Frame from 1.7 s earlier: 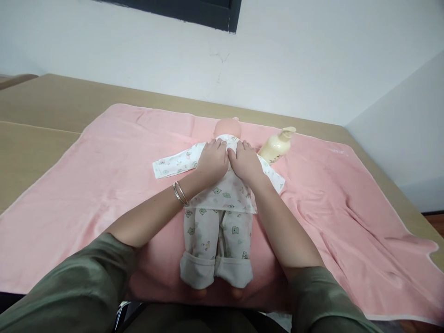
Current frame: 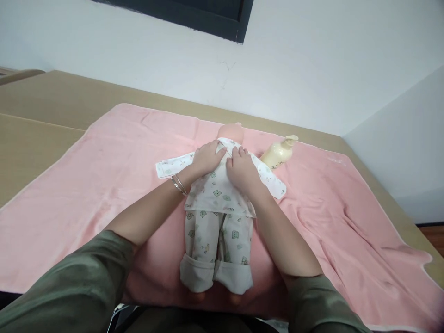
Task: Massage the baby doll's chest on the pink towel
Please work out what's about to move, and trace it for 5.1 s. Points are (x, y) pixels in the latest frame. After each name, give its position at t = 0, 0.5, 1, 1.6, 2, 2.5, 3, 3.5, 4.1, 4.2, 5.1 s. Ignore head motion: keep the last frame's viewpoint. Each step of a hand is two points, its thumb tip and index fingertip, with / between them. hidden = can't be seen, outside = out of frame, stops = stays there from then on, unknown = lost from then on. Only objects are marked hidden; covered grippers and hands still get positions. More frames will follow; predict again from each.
right hand: (231, 157)/(233, 148) (235, 152)/(236, 148) (230, 155)/(228, 150) (232, 152)/(236, 144) (226, 154)/(229, 147) (231, 157)/(234, 151) (235, 149)/(238, 151) (231, 158)/(231, 162) (230, 152)/(235, 149) (231, 151)/(234, 150) (235, 152)/(236, 153)

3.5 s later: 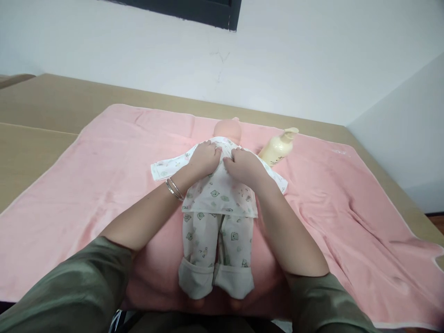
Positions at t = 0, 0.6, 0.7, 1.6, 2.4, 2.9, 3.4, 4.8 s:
left hand: (218, 145)/(218, 155) (219, 150)/(219, 155) (221, 155)/(220, 152) (223, 154)/(219, 143) (223, 153)/(219, 151) (223, 150)/(218, 147) (224, 153)/(218, 151) (221, 153)/(220, 148)
right hand: (226, 156)/(228, 160) (226, 149)/(232, 145) (227, 148)/(230, 147) (231, 149)/(233, 150) (232, 157)/(231, 159) (231, 150)/(231, 153) (231, 149)/(232, 146) (227, 157)/(225, 157)

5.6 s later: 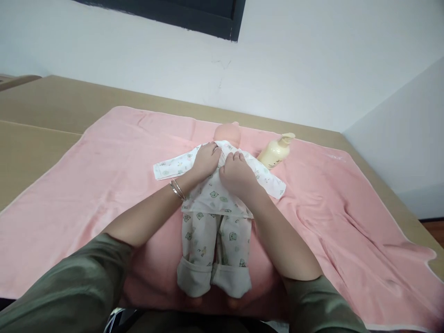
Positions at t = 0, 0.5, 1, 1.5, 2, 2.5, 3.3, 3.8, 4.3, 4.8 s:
left hand: (218, 146)/(221, 154) (219, 149)/(222, 152) (214, 148)/(221, 145) (208, 137)/(219, 131) (209, 134)/(219, 128) (216, 137)/(225, 131) (271, 121)/(280, 132) (264, 124)/(276, 126) (210, 115)/(222, 119) (198, 108)/(224, 108)
right hand: (226, 167)/(228, 157) (225, 153)/(232, 144) (226, 154)/(228, 138) (219, 158)/(221, 143) (217, 158)/(220, 145) (231, 149)/(226, 131) (302, 117)/(303, 97) (271, 125)/(266, 124) (261, 135)/(265, 128) (262, 139)/(266, 129)

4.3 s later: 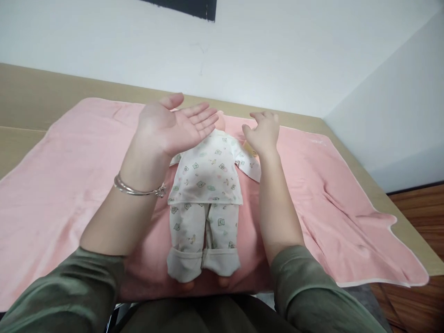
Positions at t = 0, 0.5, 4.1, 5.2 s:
left hand: (186, 99)/(202, 104) (169, 89)/(200, 90) unknown

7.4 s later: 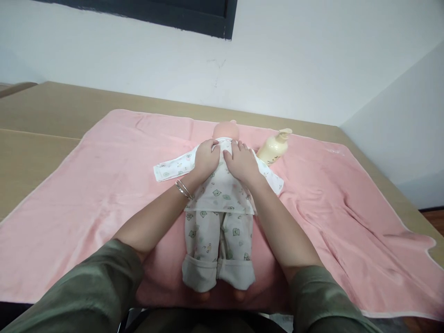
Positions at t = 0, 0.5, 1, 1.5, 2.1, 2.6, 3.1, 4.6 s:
left hand: (217, 145)/(221, 144) (220, 151)/(222, 146) (219, 150)/(215, 145) (215, 150)/(218, 152) (219, 153)/(220, 151) (220, 153)/(219, 142) (216, 152)/(220, 153) (218, 153)/(218, 153)
right hand: (227, 150)/(234, 140) (225, 148)/(233, 137) (226, 157)/(231, 148) (225, 157)/(231, 144) (225, 160)/(230, 148) (229, 152)/(235, 142) (226, 157)/(234, 148) (227, 159)/(229, 144)

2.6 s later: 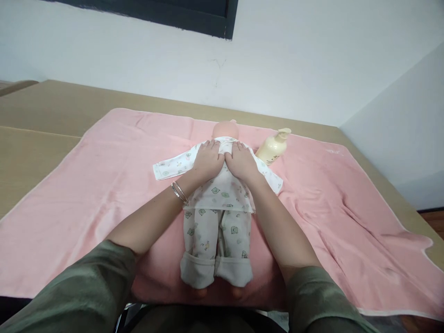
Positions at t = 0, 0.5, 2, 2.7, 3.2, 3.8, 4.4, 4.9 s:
left hand: (219, 153)/(218, 142) (215, 151)/(219, 152) (217, 152)/(218, 152) (219, 151)/(218, 143) (213, 146)/(215, 150) (217, 151)/(221, 152) (218, 146)/(219, 147) (211, 133)/(212, 127)
right hand: (228, 151)/(234, 142) (225, 156)/(233, 147) (225, 158)/(229, 143) (228, 150)/(231, 143) (222, 159)/(228, 146) (225, 154)/(230, 144) (225, 149)/(230, 138) (219, 152)/(217, 143)

